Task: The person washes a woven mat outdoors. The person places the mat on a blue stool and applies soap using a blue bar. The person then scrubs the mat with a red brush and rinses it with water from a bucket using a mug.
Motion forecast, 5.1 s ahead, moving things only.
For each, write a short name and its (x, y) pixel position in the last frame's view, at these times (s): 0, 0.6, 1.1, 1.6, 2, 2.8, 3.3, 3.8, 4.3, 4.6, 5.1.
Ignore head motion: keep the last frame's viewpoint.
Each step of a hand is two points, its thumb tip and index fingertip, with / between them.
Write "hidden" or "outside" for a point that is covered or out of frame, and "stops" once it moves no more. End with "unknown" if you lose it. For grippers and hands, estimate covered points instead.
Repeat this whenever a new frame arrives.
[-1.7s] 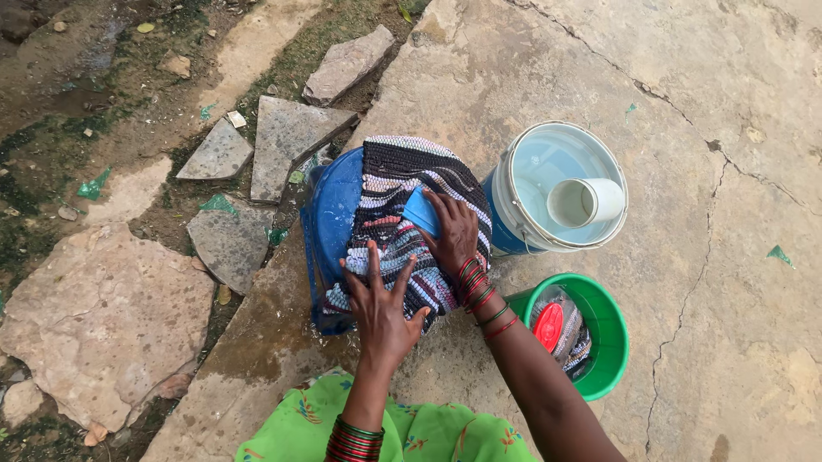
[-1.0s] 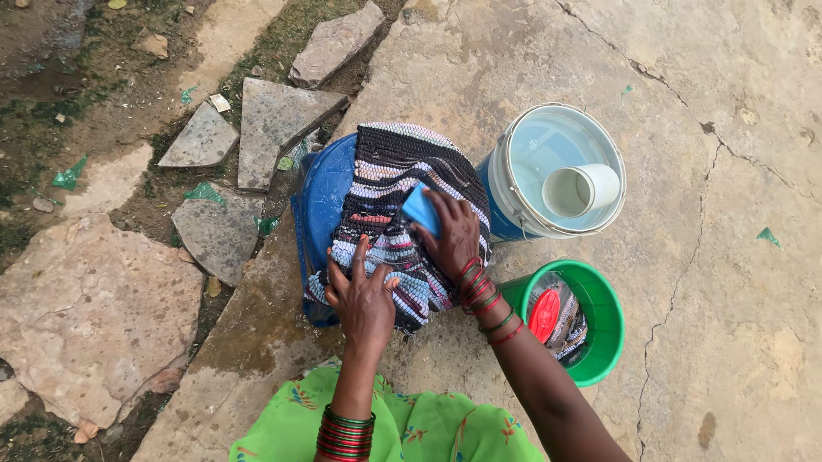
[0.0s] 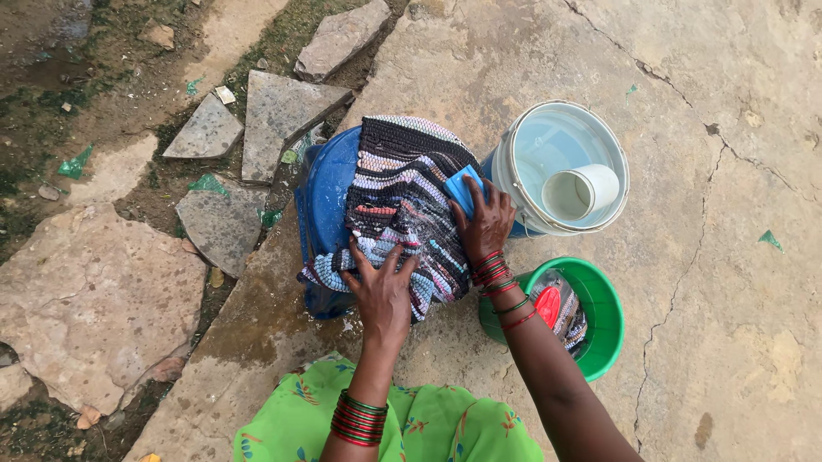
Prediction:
blue soap bar: (466, 190) (467, 195) (426, 157) (385, 153) (374, 165) (454, 172) (449, 173) (444, 181) (376, 170) (349, 203) (379, 183)
left hand: (399, 278)/(413, 258) (383, 305)/(409, 296) (380, 305)/(402, 296) (377, 302)/(400, 298) (378, 304)/(401, 300) (383, 290)/(404, 280) (354, 276)/(361, 235) (368, 270)/(368, 251) (358, 279)/(357, 266) stops
right hand: (451, 203)/(469, 176) (445, 207)/(468, 179) (411, 170)/(420, 141) (373, 177)/(373, 142) (370, 188)/(360, 153) (449, 193)/(461, 164) (443, 188)/(458, 164) (429, 194)/(452, 161) (365, 193)/(369, 153) (352, 230)/(341, 189) (377, 209)/(375, 166)

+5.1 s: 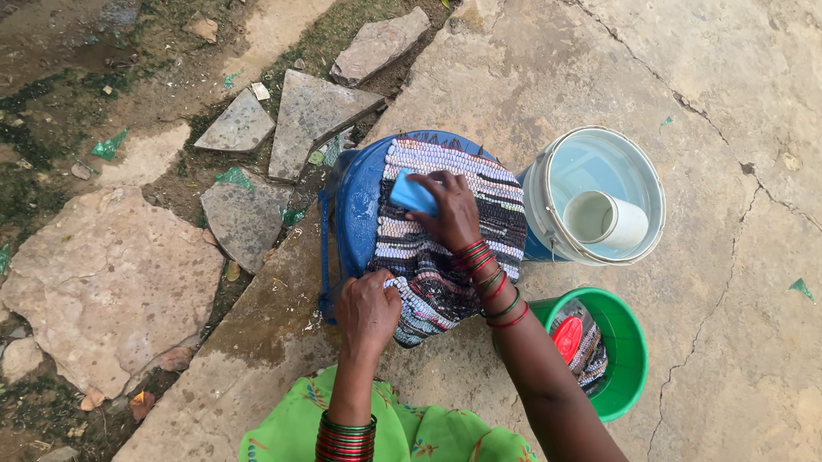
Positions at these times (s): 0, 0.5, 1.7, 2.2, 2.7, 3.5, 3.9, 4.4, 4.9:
striped woven mat: (443, 236) (438, 232) (430, 248) (404, 249) stops
blue soap bar: (415, 194) (488, 176) (473, 193) (396, 202) (404, 228) (471, 225) (451, 271) (494, 219) (538, 322)
left hand: (385, 288)/(386, 277) (403, 271)/(405, 232) (380, 293)/(377, 280) (349, 262)/(344, 254) (351, 258)/(345, 252) (349, 257)/(343, 252) (351, 256)/(344, 251) (352, 260)/(345, 255) (348, 261)/(339, 257)
right hand: (410, 219)/(412, 177) (472, 191)/(497, 161) (454, 210)/(477, 180) (384, 228)/(396, 186) (409, 253)/(409, 214) (450, 247)/(471, 212) (436, 299)/(447, 260) (470, 239)/(493, 205) (524, 349)/(538, 307)

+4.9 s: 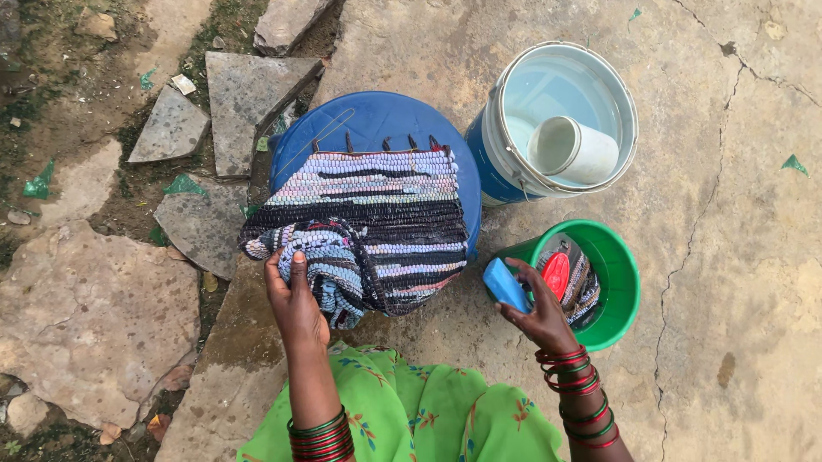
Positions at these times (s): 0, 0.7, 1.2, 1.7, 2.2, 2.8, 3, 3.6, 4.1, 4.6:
striped woven mat: (360, 231) (365, 223) (362, 222) (362, 226) (369, 230) (380, 238) (388, 213) (381, 209) (390, 189) (387, 186)
blue soap bar: (506, 286) (480, 262) (469, 259) (466, 276) stops
left hand: (298, 252)/(290, 248) (300, 250)/(291, 247) (300, 251)/(287, 252) (302, 248)/(291, 248) (325, 247)/(310, 241) (334, 273)/(320, 245) (357, 264)/(333, 230) (364, 267)/(320, 221) (344, 256)/(311, 226) (359, 279)/(363, 237)
right hand: (500, 310)/(511, 265) (491, 234)/(476, 251) (471, 236)/(463, 254) (498, 223)/(498, 216) (414, 255)/(447, 215) (462, 199)/(469, 182) (447, 145)/(458, 113) (411, 266)/(419, 226) (443, 179)/(430, 161) (485, 146)/(467, 133)

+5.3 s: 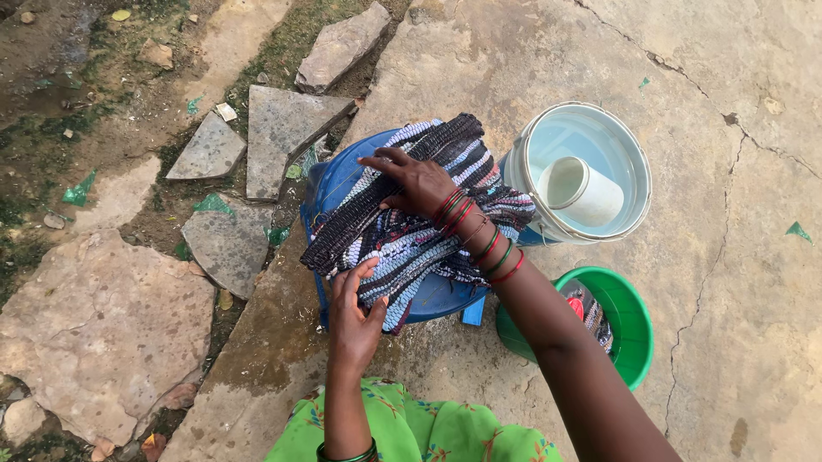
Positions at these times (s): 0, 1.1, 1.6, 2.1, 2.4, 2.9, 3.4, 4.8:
striped woven mat: (414, 216) (416, 198) (416, 205) (418, 214) (417, 219) (424, 220) (406, 223) (407, 211)
left hand: (383, 301)/(375, 261) (399, 291)/(387, 274) (398, 295)/(376, 256) (372, 295)/(335, 246) (369, 298)/(327, 258) (388, 315)/(362, 264) (380, 317)/(358, 267) (357, 275)/(332, 254)
right hand: (383, 208)/(366, 162) (451, 259)/(460, 238) (471, 258)/(463, 235) (499, 263)/(484, 241) (507, 259)/(513, 232) (531, 243)/(548, 215) (387, 193)/(414, 151) (363, 288)/(348, 245)

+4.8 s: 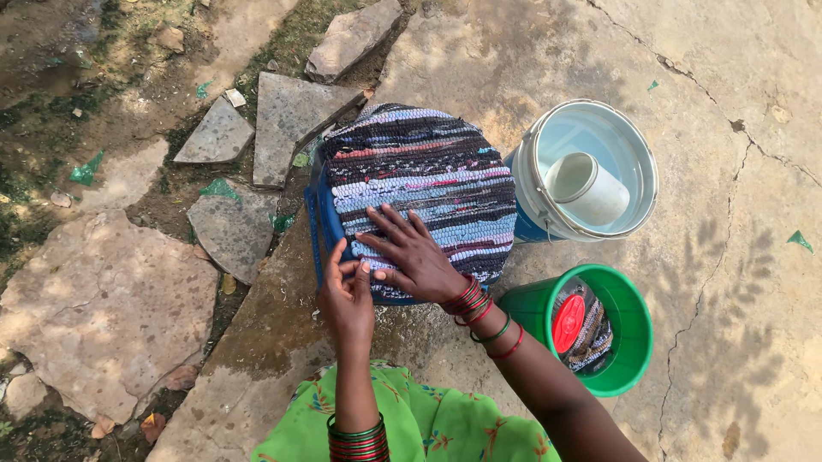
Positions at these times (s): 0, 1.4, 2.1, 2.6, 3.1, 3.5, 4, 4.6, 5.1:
left hand: (366, 263)/(342, 242) (387, 266)/(356, 234) (369, 272)/(352, 276) (370, 286)/(369, 267) (372, 284)/(364, 257) (369, 282)/(358, 259) (380, 288)/(364, 257) (383, 294)/(367, 258) (387, 293)/(370, 256)
right hand: (372, 276)/(359, 233) (448, 264)/(448, 240) (563, 194)/(554, 192) (549, 177)/(547, 178) (511, 105)/(508, 137) (465, 165)/(441, 163) (568, 179)/(562, 177) (542, 176)/(524, 181) (577, 299)/(595, 300)

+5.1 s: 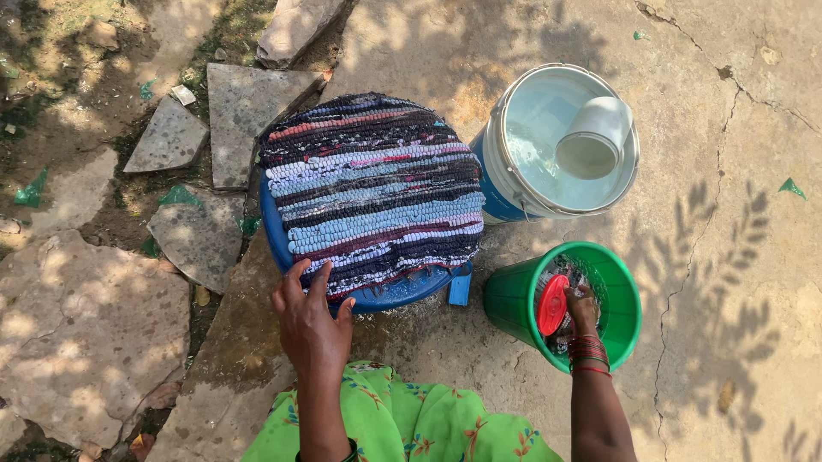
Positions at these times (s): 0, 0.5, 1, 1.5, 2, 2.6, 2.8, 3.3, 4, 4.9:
red scrub brush: (552, 304) (545, 294) (557, 305) (299, 330) (239, 308) (227, 310) (252, 203) (239, 208) (244, 262) (243, 282)
left hand: (349, 302)/(326, 265) (349, 303)/(327, 267) (352, 302)/(328, 268) (330, 289)/(302, 263) (335, 280)/(301, 264) (338, 290)/(315, 275) (339, 290)/(314, 275) (339, 292)/(313, 276) (341, 290)/(315, 275) (342, 281)/(299, 266)
right hand: (560, 278)/(579, 276) (525, 275)/(562, 264) (563, 271)/(586, 264) (379, 238)/(372, 198) (337, 262)/(318, 211) (322, 265)/(289, 228) (311, 190)/(289, 142) (295, 200)/(270, 153) (316, 237)/(297, 186) (324, 243)/(317, 192)

